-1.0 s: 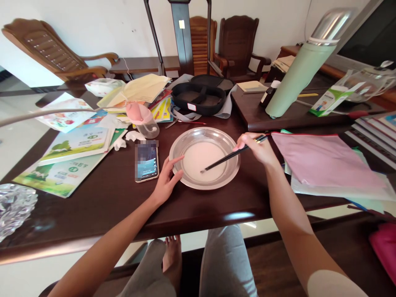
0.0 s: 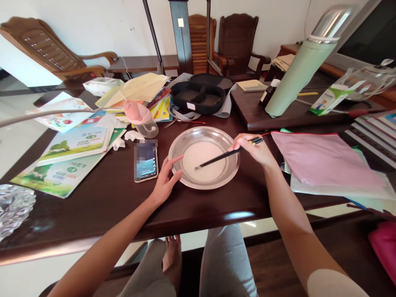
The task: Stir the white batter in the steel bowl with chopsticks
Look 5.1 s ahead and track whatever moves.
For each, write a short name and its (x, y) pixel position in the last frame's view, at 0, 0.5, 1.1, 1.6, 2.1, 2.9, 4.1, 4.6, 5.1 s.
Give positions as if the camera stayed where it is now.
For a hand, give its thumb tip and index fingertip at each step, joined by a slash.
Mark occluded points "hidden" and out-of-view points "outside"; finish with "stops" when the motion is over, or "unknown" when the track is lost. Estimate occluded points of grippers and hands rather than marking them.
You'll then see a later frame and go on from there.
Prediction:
pair of black chopsticks: (230, 153) (230, 152) (234, 146) (237, 145) (238, 144) (229, 153) (235, 144) (236, 144) (239, 143)
right hand: (237, 139)/(236, 150) (238, 136)/(236, 147) (239, 134)/(238, 144) (243, 130)/(242, 143) (243, 130)/(242, 142) (237, 139)/(235, 149) (242, 131)/(240, 142) (243, 131)/(241, 142) (245, 129)/(243, 141)

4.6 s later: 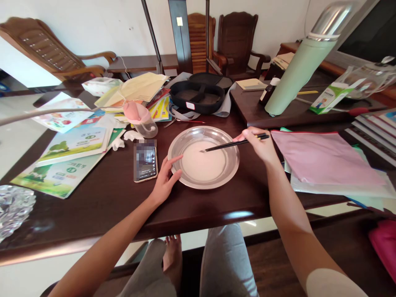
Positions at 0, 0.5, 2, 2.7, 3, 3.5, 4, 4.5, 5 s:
pair of black chopsticks: (236, 144) (239, 143) (245, 146) (226, 153) (243, 147) (241, 148) stops
left hand: (181, 169)/(182, 157) (181, 169)/(182, 156) (171, 151)/(179, 148) (175, 154)/(180, 148) stops
right hand: (242, 131)/(240, 142) (244, 128)/(243, 141) (251, 125)/(248, 141) (234, 141)/(232, 151) (250, 126)/(247, 142) (250, 126)/(247, 143) stops

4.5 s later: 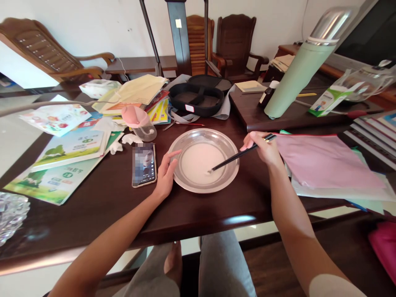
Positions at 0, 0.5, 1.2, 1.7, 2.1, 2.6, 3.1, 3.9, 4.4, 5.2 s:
pair of black chopsticks: (242, 154) (242, 154) (226, 154) (228, 152) (226, 158) (226, 157) (227, 156) (243, 155) (240, 153) (246, 152)
left hand: (177, 159)/(181, 152) (177, 158)/(181, 152) (177, 158)/(181, 153) (177, 159)/(181, 153) (177, 159)/(181, 153) (178, 159)/(181, 153) (177, 159)/(181, 151) (179, 166)/(183, 150) stops
right hand: (249, 133)/(247, 149) (249, 133)/(246, 149) (234, 144)/(232, 152) (235, 143)/(233, 151) (234, 146)/(232, 155) (233, 146)/(232, 155) (233, 148)/(232, 155) (248, 134)/(247, 150) (245, 136)/(243, 149) (250, 133)/(248, 148)

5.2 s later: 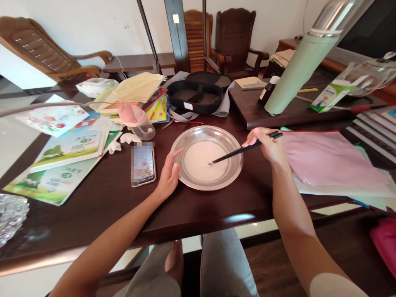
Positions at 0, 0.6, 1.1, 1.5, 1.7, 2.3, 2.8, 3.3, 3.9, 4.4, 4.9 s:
pair of black chopsticks: (246, 149) (235, 155) (231, 156) (230, 155) (236, 147) (249, 150) (248, 150) (246, 150) (236, 153) (232, 154) (232, 154)
right hand: (250, 130)/(248, 146) (240, 139)/(240, 151) (238, 141)/(237, 152) (239, 140)/(238, 151) (243, 135)/(241, 145) (254, 128)/(251, 145) (254, 128)/(251, 145) (252, 129)/(249, 146) (243, 137)/(241, 150) (239, 141)/(238, 151) (238, 141)/(237, 151)

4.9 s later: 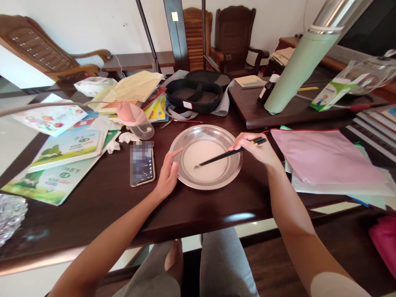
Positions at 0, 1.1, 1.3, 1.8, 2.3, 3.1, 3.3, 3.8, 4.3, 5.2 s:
pair of black chopsticks: (231, 153) (239, 144) (245, 151) (242, 152) (240, 153) (250, 144) (235, 153) stops
right hand: (237, 140)/(237, 150) (244, 131)/(242, 142) (249, 131)/(247, 147) (247, 133)/(245, 148) (245, 134)/(244, 149) (255, 125)/(251, 141) (241, 138)/(240, 150) stops

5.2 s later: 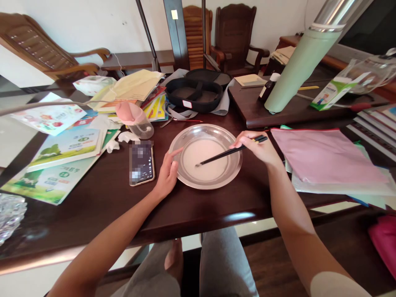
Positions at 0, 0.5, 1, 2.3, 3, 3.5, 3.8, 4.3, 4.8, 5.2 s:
pair of black chopsticks: (232, 152) (229, 151) (232, 148) (231, 152) (253, 146) (249, 150) (246, 140) (249, 141) stops
right hand: (239, 138)/(238, 148) (237, 140)/(235, 148) (238, 137)/(237, 146) (237, 139)/(237, 149) (257, 124)/(254, 141) (253, 126)/(251, 144) (250, 125)/(247, 138) (255, 123)/(252, 139) (258, 122)/(254, 139) (255, 124)/(252, 139)

